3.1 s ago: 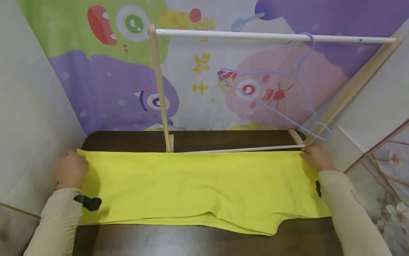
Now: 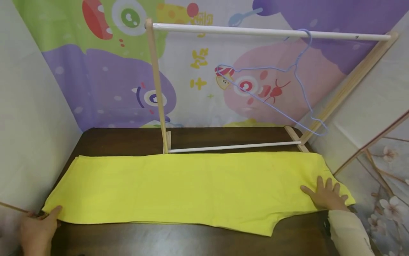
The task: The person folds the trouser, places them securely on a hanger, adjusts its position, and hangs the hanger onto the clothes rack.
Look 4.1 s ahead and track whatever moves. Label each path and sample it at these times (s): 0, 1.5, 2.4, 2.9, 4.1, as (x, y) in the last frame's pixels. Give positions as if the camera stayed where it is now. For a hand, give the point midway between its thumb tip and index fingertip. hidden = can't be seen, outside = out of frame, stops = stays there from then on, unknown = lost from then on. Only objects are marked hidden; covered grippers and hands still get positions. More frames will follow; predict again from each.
right hand: (304, 178) (287, 177) (276, 185) (268, 195) (262, 233)

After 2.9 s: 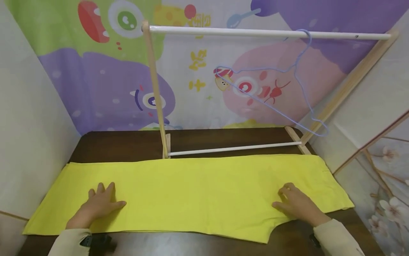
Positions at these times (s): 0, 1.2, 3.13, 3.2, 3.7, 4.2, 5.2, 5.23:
left hand: (124, 188) (137, 183) (130, 184) (130, 184) (127, 182) (136, 177) (127, 184) (124, 184)
right hand: (269, 197) (264, 236) (281, 189) (281, 189) (283, 185) (270, 170) (281, 177) (282, 177)

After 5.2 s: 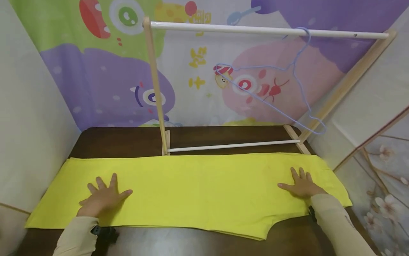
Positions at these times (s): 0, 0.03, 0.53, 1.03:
left hand: (127, 179) (124, 179) (101, 184) (89, 194)

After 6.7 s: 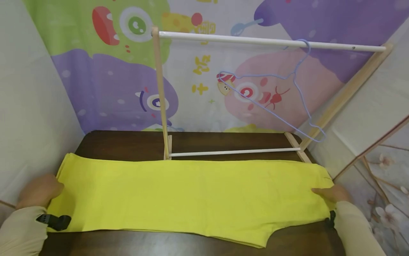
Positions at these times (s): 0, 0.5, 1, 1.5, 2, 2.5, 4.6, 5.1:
yellow trousers: (198, 197) (198, 197) (198, 197) (198, 197) (202, 197) (210, 198) (187, 193) (179, 198)
right hand: (314, 187) (319, 179) (318, 177) (317, 182) (316, 183) (307, 185) (320, 185) (312, 178)

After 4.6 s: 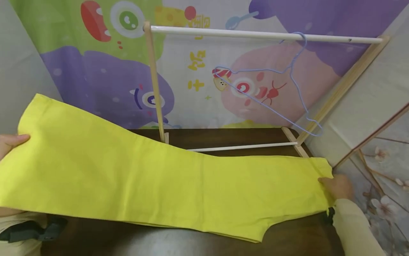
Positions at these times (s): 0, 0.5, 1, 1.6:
yellow trousers: (185, 189) (178, 195) (187, 198) hidden
right hand: (317, 178) (309, 172) (304, 173) unknown

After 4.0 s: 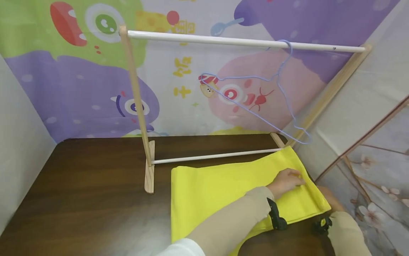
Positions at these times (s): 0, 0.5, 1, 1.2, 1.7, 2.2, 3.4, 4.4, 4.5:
yellow trousers: (233, 193) (237, 199) (241, 203) stops
left hand: (295, 178) (284, 187) (261, 177) (258, 174) (247, 166) (230, 158) (193, 158) (187, 192) (187, 197)

